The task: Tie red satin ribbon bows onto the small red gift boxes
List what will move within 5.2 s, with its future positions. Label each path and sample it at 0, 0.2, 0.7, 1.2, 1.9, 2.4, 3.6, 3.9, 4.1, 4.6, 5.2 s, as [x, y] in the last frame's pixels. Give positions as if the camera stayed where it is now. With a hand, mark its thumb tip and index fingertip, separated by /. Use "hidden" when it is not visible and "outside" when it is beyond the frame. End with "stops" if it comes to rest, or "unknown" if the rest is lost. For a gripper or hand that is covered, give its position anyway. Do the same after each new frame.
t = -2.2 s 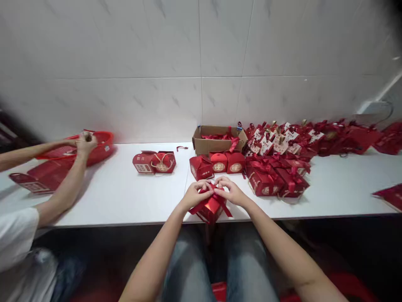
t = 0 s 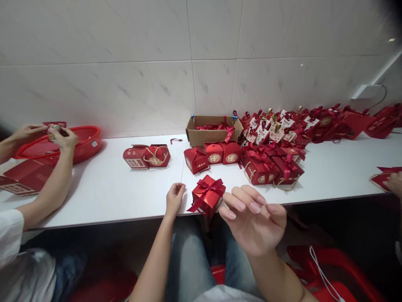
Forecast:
red gift box with tied satin bow: [208, 195] [208, 195] [208, 195] [208, 195] [208, 195] [208, 195] [349, 163] [306, 168] stops
small red box with red cord handle: [197, 159] [197, 159] [197, 159] [197, 159] [197, 159] [197, 159] [197, 159] [197, 159] [197, 159] [194, 157] [184, 141]
left hand: [185, 186]/[184, 187] [185, 186]/[184, 187] [185, 186]/[184, 187] [185, 186]/[184, 187] [184, 186]/[183, 186] [184, 186]/[182, 186] [184, 185]/[182, 186] [183, 185]/[178, 183] [183, 185]/[178, 183] [186, 187]/[185, 189] [181, 179]/[173, 176]
right hand: [267, 205]/[258, 208] [265, 211]/[259, 211] [261, 226]/[260, 221] [258, 226]/[267, 227] [263, 233]/[281, 228] [257, 220]/[275, 216] [323, 170]/[388, 168] [304, 170]/[317, 166] [320, 179]/[344, 176] [206, 165]/[212, 156] [204, 168]/[203, 170]

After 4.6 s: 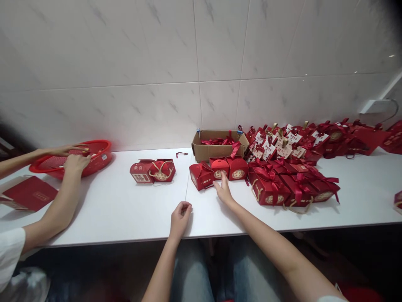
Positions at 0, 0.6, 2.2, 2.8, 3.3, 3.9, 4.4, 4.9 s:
red gift box with arched flaps: [142, 172] [142, 172] hidden [169, 199] [200, 196] stops
left hand: [192, 206]/[190, 207] [187, 196]/[179, 192] unknown
right hand: [213, 182]/[219, 172] [211, 184]/[209, 186] [210, 186]/[209, 186] [209, 185]/[209, 186] [239, 154]/[239, 147] [236, 146]/[231, 144] unknown

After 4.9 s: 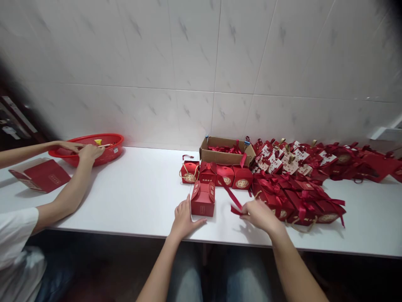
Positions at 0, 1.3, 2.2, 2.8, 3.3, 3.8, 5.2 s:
red gift box with arched flaps: [203, 200] [210, 209] [212, 213] stops
left hand: [205, 219]/[191, 194] [207, 196]/[214, 191] [209, 200]/[216, 194] [209, 200]/[216, 193] [209, 200]/[216, 193] [208, 201]/[215, 194] [211, 194]/[213, 198]

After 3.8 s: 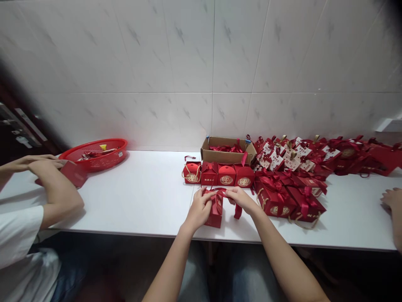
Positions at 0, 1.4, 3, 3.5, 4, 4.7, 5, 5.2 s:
red satin ribbon: [229, 195] [227, 195] [214, 207] [212, 206] [212, 205] [212, 204] [210, 201] [199, 194]
left hand: [209, 199]/[217, 193] [212, 193]/[214, 197] [199, 200]/[194, 198] [199, 201]/[194, 198] [199, 201]/[194, 196] [201, 191]/[200, 196] [197, 187]/[195, 192] [167, 181]/[169, 184]
right hand: [224, 193]/[231, 199] [222, 192]/[229, 199] [208, 194]/[209, 197] [208, 193]/[210, 196] [208, 192]/[211, 193] [210, 191]/[214, 193] [208, 190]/[212, 193] [219, 191]/[217, 191]

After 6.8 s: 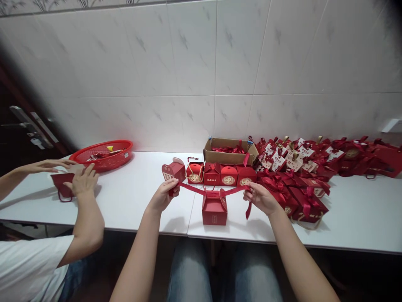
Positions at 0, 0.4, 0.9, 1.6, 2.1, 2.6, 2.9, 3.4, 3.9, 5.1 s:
red satin ribbon: [214, 195] [215, 195] [214, 194] [214, 194] [215, 164] [215, 165] [213, 174] [212, 174] [213, 168] [214, 190]
left hand: [179, 181]/[176, 187] [182, 168]/[184, 172] [198, 166]/[200, 162] [206, 163]/[200, 156] [215, 160]/[211, 159] [215, 167]/[211, 171] [211, 170]/[207, 173] [212, 172]/[211, 167] [201, 164]/[201, 163] [186, 173]/[183, 170]
right hand: [249, 183]/[250, 190] [250, 176]/[242, 180] [236, 168]/[238, 160] [226, 159]/[227, 161] [218, 161]/[216, 159] [220, 154]/[214, 162] [217, 170]/[224, 178] [216, 169]/[212, 171] [229, 161]/[225, 166] [246, 176]/[246, 184]

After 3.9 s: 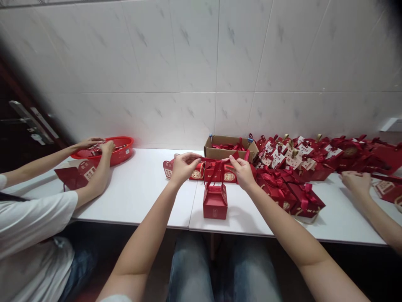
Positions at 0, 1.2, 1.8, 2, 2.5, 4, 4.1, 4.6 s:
red satin ribbon: [214, 164] [215, 185] [216, 194] [217, 194] [220, 194] [221, 192] [221, 192] [217, 189]
left hand: [202, 159]/[202, 158] [187, 168]/[184, 165] [176, 185]/[172, 181] [180, 186]/[177, 181] [219, 193]/[218, 191] [222, 183]/[221, 184] [219, 182]/[219, 183] [211, 190]/[205, 196]
right hand: [229, 157]/[225, 162] [246, 171]/[245, 179] [262, 190]/[261, 198] [260, 188]/[258, 192] [224, 193]/[226, 188] [221, 189]/[218, 185] [220, 189]/[218, 190] [222, 188]/[219, 189]

